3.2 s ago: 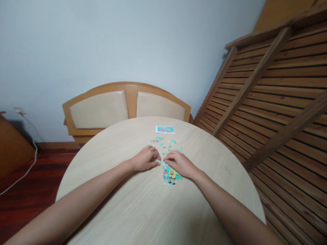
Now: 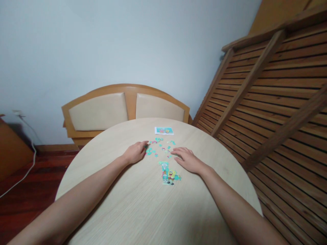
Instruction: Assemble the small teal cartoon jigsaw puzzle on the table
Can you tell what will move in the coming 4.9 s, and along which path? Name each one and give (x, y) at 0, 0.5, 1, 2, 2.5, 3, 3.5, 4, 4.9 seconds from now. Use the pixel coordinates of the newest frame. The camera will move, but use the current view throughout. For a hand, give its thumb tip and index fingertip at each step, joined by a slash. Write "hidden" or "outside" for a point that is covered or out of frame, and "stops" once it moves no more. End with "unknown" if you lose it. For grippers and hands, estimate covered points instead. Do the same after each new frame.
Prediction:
teal and pink puzzle piece: (168, 157) (168, 157) (169, 159) (164, 160) (163, 164) (161, 167) (161, 169) (160, 168) (158, 169)
left hand: (145, 149)/(149, 143) (146, 149)/(150, 143) (152, 153)/(156, 149) (162, 162)/(162, 163) (163, 168)/(161, 166) (158, 167)/(160, 168) (158, 167)/(161, 169) (159, 170)/(162, 169) (160, 177)/(160, 171)
right hand: (176, 158)/(170, 153) (171, 158)/(169, 157) (172, 160)/(171, 159) (163, 162)/(163, 159) (164, 166)/(163, 161) (165, 172)/(165, 164) stops

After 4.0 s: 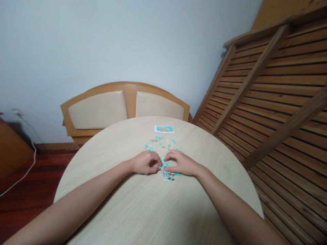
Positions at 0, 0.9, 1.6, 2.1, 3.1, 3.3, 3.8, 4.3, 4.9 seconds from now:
left hand: (159, 169)/(161, 168) (159, 176)/(159, 170) (159, 172)/(161, 168) (159, 167)/(161, 164) (160, 166)/(161, 166) (160, 166)/(161, 166) (163, 168)/(162, 166) (161, 166)/(162, 167) (150, 150)/(153, 149)

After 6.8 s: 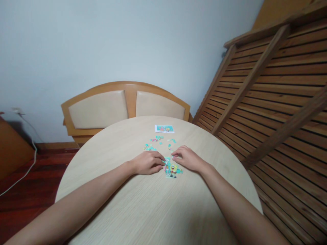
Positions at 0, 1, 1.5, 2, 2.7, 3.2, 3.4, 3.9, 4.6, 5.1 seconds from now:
pink and white puzzle piece: (173, 156) (176, 157) (167, 157) (165, 159) (165, 162) (164, 163) hidden hidden hidden hidden
left hand: (162, 168)/(166, 169) (163, 168)/(168, 168) (164, 160)/(166, 159) (164, 161)/(164, 162) (162, 163)/(164, 163) (163, 165)/(165, 163) (163, 166)/(165, 166) stops
right hand: (173, 159)/(171, 156) (177, 161)/(176, 159) (168, 158)/(168, 158) (167, 168)/(164, 159) (167, 165)/(166, 160) (167, 165)/(166, 161) (167, 166)/(166, 161) (168, 165)/(167, 160) (175, 155)/(174, 155) (176, 154)/(173, 152)

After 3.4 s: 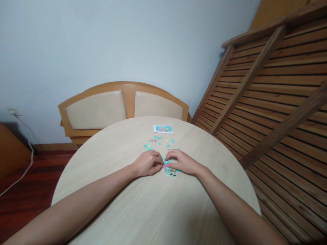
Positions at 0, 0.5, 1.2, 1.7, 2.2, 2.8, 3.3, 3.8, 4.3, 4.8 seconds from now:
pink puzzle piece: (154, 140) (154, 140) (154, 140) (154, 140) (154, 140) (155, 141) (156, 142) (157, 149) (161, 151) (162, 163)
left hand: (162, 166)/(164, 166) (162, 168)/(164, 169) (162, 168)/(163, 168) (161, 167)/(164, 168) (158, 167)/(164, 166) (155, 153)/(156, 142) (158, 151)/(159, 144) (155, 151)/(157, 152) (158, 153)/(162, 153) (160, 162)/(162, 164)
right hand: (166, 166)/(165, 161) (166, 165)/(165, 160) (174, 154)/(173, 155) (175, 154)/(171, 151) (175, 157)/(174, 155) (175, 156)/(176, 157) (175, 157)/(176, 157) (175, 157)/(175, 157) (175, 156)/(175, 157) (171, 161)/(170, 158)

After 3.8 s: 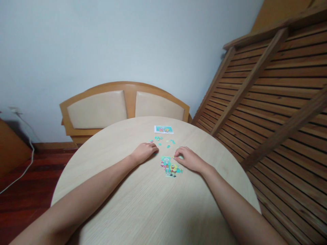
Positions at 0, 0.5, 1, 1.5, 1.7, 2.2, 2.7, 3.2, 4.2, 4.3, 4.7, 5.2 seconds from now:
pink puzzle piece: (157, 150) (162, 152) (163, 165) (164, 169) stops
teal and pink puzzle piece: (151, 141) (151, 141) (151, 141) (151, 141) (151, 141) (151, 141) (151, 141) (153, 142) (157, 153) (157, 153) (158, 153) (162, 155)
left hand: (156, 152)/(157, 153) (158, 154)/(163, 154) (161, 163)/(162, 165) (163, 170)/(165, 174) (162, 171)/(166, 175) (150, 154)/(152, 152) (152, 153)/(152, 146) (155, 153)/(155, 145) (156, 153)/(158, 153) (156, 153)/(158, 154) (157, 153)/(158, 154) (164, 157)/(160, 157)
right hand: (175, 158)/(175, 158) (175, 158)/(175, 158) (171, 162)/(170, 159) (169, 169)/(166, 161) (169, 169)/(166, 161) (168, 170)/(166, 162) (169, 169)/(166, 162) (168, 170)/(166, 161) (169, 169)/(166, 161) (169, 170)/(166, 161) (169, 169)/(166, 161) (164, 160)/(161, 156)

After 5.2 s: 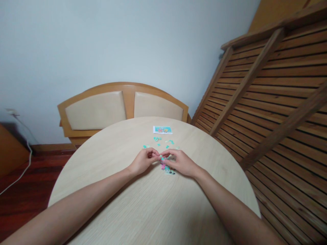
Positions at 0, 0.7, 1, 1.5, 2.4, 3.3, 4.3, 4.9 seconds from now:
teal and pink puzzle piece: (160, 156) (162, 155) (162, 157) (161, 159) (159, 164) stops
left hand: (162, 157)/(159, 158) (162, 154)/(161, 158) (164, 158)/(162, 160) (159, 156)/(159, 158) (158, 162)/(161, 163) (146, 150)/(147, 151) (155, 163)/(156, 163) (154, 160)/(156, 161)
right hand: (163, 161)/(160, 156) (162, 159)/(161, 154) (162, 156)/(163, 156) (164, 163)/(163, 164) (165, 171)/(162, 164) stops

